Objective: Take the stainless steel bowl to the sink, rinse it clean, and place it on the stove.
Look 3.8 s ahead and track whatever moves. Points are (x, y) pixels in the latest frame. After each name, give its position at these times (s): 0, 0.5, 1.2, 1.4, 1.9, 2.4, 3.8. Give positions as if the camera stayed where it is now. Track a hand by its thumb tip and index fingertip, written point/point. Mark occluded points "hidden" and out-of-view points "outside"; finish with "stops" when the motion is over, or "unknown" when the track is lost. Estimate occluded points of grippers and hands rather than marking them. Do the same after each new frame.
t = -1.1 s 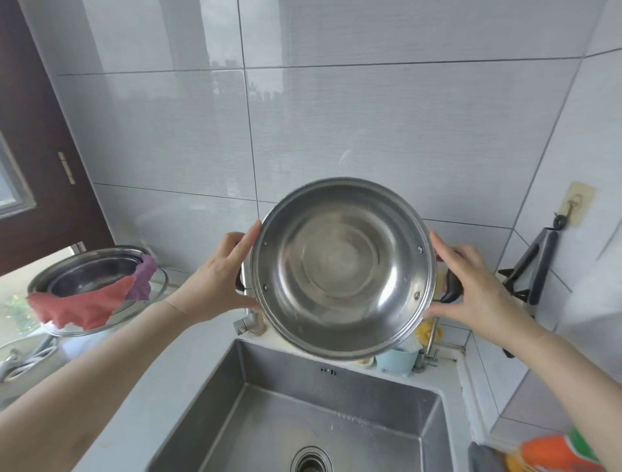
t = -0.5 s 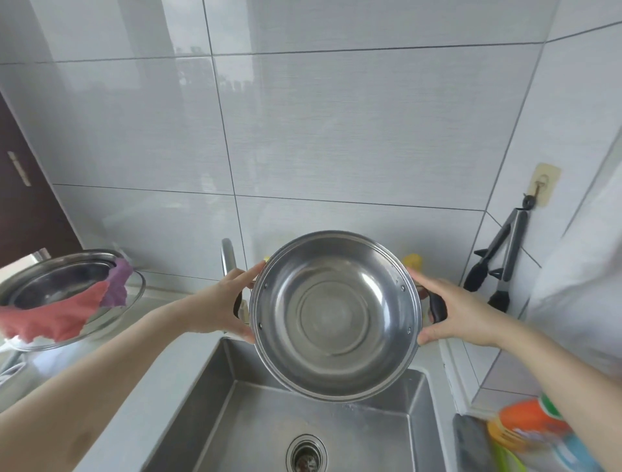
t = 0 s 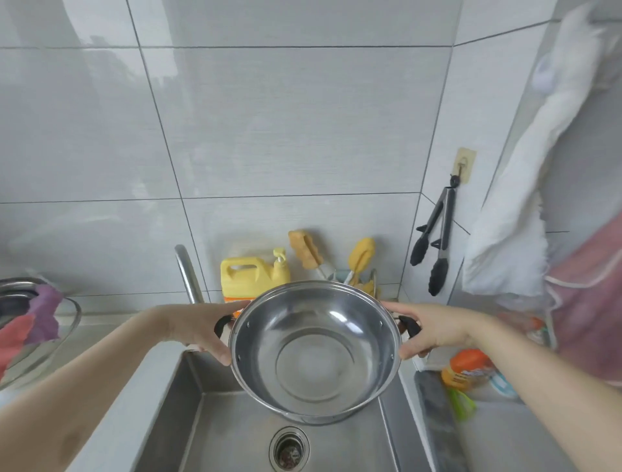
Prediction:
stainless steel bowl with black handles: (315, 352) (435, 394) hidden hidden hidden hidden hidden
left hand: (233, 367)/(266, 303) (345, 389)/(383, 323) unknown
right hand: (399, 359)/(367, 309) (565, 457)/(521, 372) unknown

